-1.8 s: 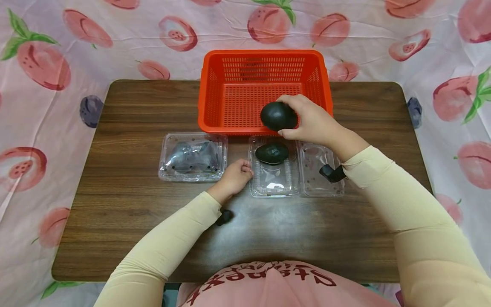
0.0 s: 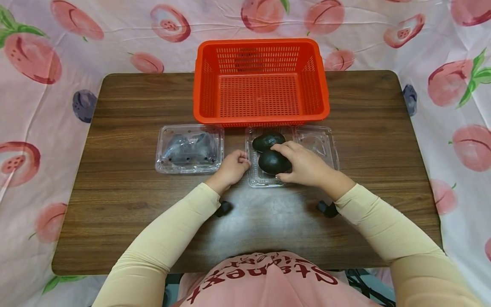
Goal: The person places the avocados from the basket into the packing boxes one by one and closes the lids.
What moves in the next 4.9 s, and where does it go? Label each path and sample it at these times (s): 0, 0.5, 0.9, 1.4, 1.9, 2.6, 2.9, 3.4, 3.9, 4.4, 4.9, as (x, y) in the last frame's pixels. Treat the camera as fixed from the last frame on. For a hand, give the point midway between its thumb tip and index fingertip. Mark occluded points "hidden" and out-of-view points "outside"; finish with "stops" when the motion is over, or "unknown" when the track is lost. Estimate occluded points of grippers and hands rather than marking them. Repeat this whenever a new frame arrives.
right hand: (266, 163) (264, 164) (262, 164) (261, 165) (260, 166) (260, 167) (259, 167) (262, 166) (265, 164) (281, 159) (302, 150)

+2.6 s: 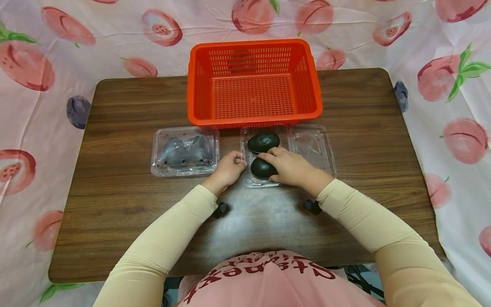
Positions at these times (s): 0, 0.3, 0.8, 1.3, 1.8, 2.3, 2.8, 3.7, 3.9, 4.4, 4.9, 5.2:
right hand: (255, 167) (255, 167) (257, 166) (260, 164) (276, 159) (296, 149) (311, 144) (326, 158) (326, 161) (324, 167) stops

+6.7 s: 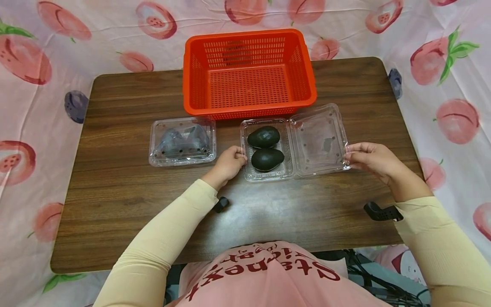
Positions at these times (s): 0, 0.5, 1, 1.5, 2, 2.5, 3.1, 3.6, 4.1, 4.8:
clear plastic clamshell box: (290, 147) (290, 146) (288, 145) (282, 146) (277, 147) (273, 149) (275, 148) (279, 148) (282, 146) (283, 145)
left hand: (238, 157) (238, 157) (238, 158) (239, 159) (241, 160) (243, 163) (250, 164) (252, 163) (254, 160) (244, 146)
right hand: (336, 154) (335, 154) (328, 150) (314, 147) (300, 148) (287, 152) (273, 159) (271, 165) stops

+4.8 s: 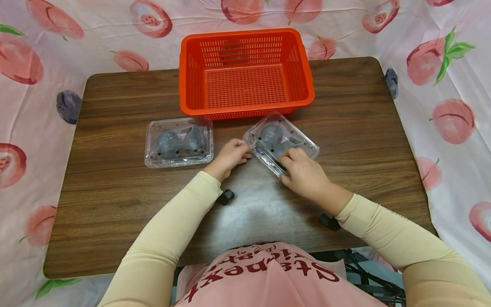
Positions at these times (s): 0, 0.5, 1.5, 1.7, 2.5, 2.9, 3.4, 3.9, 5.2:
left hand: (241, 147) (238, 139) (239, 146) (239, 147) (240, 151) (239, 153) (240, 155) (240, 158) (243, 161)
right hand: (272, 168) (272, 167) (286, 164) (293, 161) (296, 172) (293, 174) (294, 170) (294, 165) (294, 157)

